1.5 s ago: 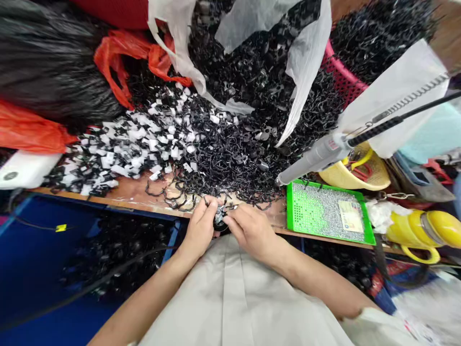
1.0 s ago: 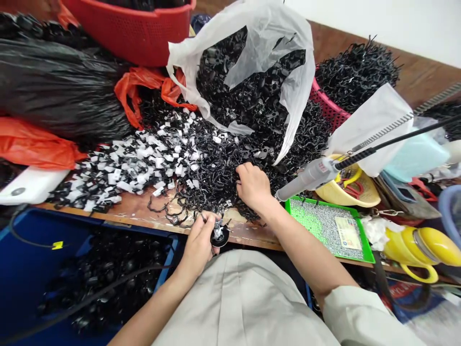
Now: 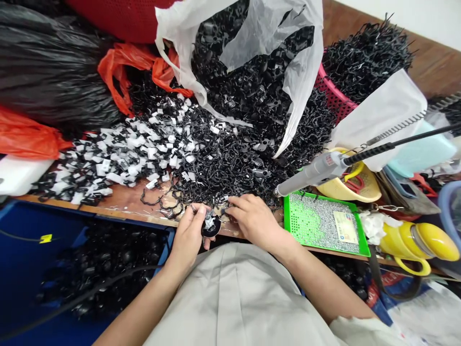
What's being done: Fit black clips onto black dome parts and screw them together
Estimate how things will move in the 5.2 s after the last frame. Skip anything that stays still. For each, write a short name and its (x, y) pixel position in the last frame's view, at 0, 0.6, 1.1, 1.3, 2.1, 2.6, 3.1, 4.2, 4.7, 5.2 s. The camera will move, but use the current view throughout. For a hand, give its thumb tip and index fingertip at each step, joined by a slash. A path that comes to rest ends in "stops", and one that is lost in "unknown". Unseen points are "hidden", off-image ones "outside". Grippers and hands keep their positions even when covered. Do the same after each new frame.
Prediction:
grey electric screwdriver: (311, 173) (311, 173) (311, 173) (311, 173) (311, 173) (311, 173) (309, 168) (350, 186) (347, 186) (401, 202)
black dome part: (210, 225) (217, 218) (224, 223) (222, 226) (227, 227) (234, 228) (250, 223) (278, 221) stops
black plastic cover piece: hidden (247, 208) (229, 222) (225, 224) (228, 224) (238, 220) (248, 216) (273, 214) stops
left hand: (206, 208)/(208, 212) (212, 218)/(215, 207) (229, 229)/(227, 214) (229, 229)/(223, 211) (233, 234)/(236, 219) (230, 229)/(234, 214) (251, 219)/(247, 212) (288, 217)/(274, 212) stops
right hand: (237, 218)/(230, 214) (241, 216)/(242, 201) (226, 235)/(225, 214) (229, 243)/(228, 215) (236, 226)/(229, 222) (233, 224)/(237, 233) (288, 187)/(291, 170) (316, 189)/(321, 182) (314, 189)/(318, 184) (342, 200)/(348, 186)

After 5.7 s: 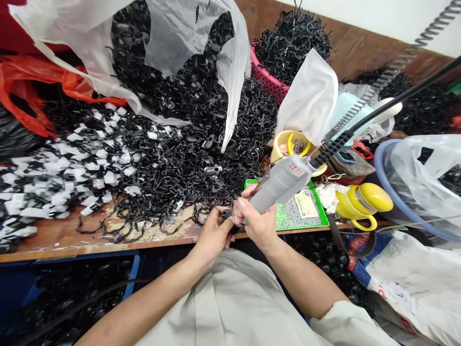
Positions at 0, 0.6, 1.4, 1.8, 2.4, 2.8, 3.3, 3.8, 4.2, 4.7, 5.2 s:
grey electric screwdriver: (277, 186) (295, 169) (311, 174) (315, 179) (314, 190) (315, 192) (320, 193) (319, 194) (306, 187) (306, 181) (287, 188)
black dome part: (232, 221) (242, 225) (243, 227) (243, 227) (238, 225) (238, 227) (240, 232) (241, 232) (240, 232) (235, 230) (235, 233)
left hand: (239, 216)/(232, 216) (244, 210)/(241, 216) (244, 211)/(240, 216) (245, 212)/(240, 216) (241, 210)/(241, 212) (241, 210)/(238, 217) (247, 218)/(240, 221) (247, 219)/(241, 221) (242, 215)/(240, 220) (237, 215)/(232, 218) (238, 220)/(232, 219)
right hand: (239, 202)/(245, 197) (265, 177)/(270, 173) (267, 188)/(270, 178) (269, 189)/(271, 180) (266, 197)/(271, 185) (268, 199)/(273, 184) (272, 200)/(277, 186) (268, 201)/(274, 186) (259, 199)/(266, 191) (269, 190)/(272, 181) (256, 196)/(260, 193)

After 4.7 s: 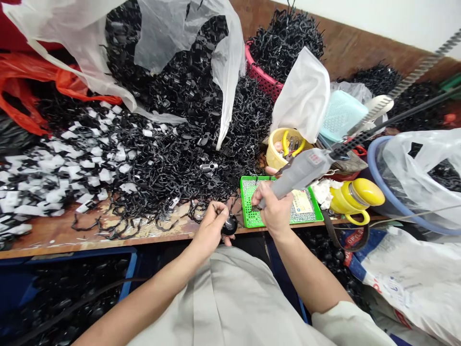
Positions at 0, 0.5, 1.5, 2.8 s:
grey electric screwdriver: (297, 175) (279, 184) (278, 182) hidden
black dome part: (229, 225) (230, 228) (229, 220) (175, 294)
left hand: (232, 211)/(227, 213) (233, 215)/(227, 215) (244, 223)/(229, 215) (179, 312)/(191, 281)
right hand: (261, 185)/(265, 176) (250, 192)/(255, 189) (250, 188)/(254, 175) unknown

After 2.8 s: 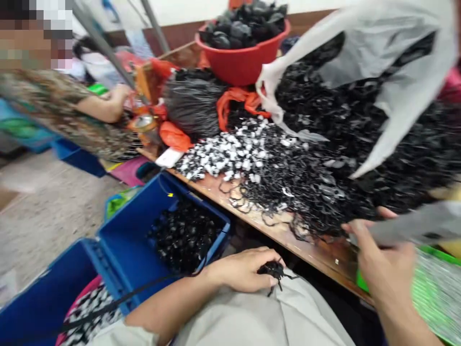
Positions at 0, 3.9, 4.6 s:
left hand: (275, 288)/(287, 272) (241, 179)/(240, 181) (203, 192)/(203, 190)

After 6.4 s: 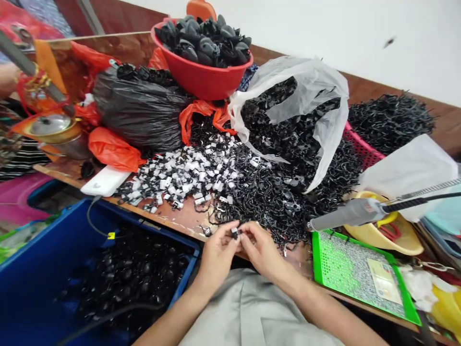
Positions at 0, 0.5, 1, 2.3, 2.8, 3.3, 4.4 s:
small white block with black clips: (235, 233) (267, 237) (277, 237) (276, 236) (277, 234) (276, 233) (269, 234)
left hand: (238, 239)/(236, 225) (270, 245)/(270, 227) (278, 244)/(275, 229) (283, 244)/(276, 236) (282, 243)/(274, 234) (282, 242)/(274, 234) (270, 243)/(277, 237)
right hand: (244, 236)/(239, 236) (275, 243)/(272, 245) (287, 235)/(285, 237) (285, 232)/(282, 236) (288, 233)/(286, 236) (288, 233)/(287, 236) (280, 240)/(272, 238)

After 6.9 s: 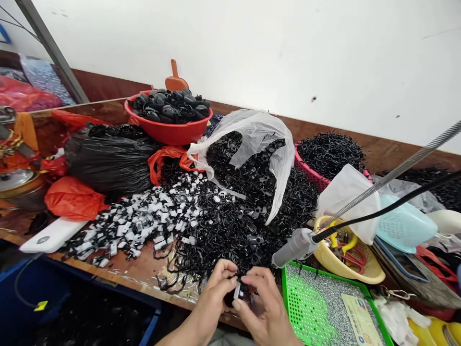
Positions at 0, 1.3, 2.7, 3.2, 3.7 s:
small white block with black clips: (238, 290) (167, 274) (202, 282) (209, 280) (204, 289)
black dome part: (232, 294) (171, 281) (204, 292) (210, 293) (205, 302)
left hand: (238, 284)/(239, 276) (176, 276)/(172, 267) (208, 288)/(206, 278) (213, 288)/(212, 279) (210, 294)/(207, 288)
right hand: (244, 301)/(245, 284) (214, 222)/(209, 216) (228, 273)/(226, 275) (217, 301)/(208, 300) (213, 261)/(210, 261)

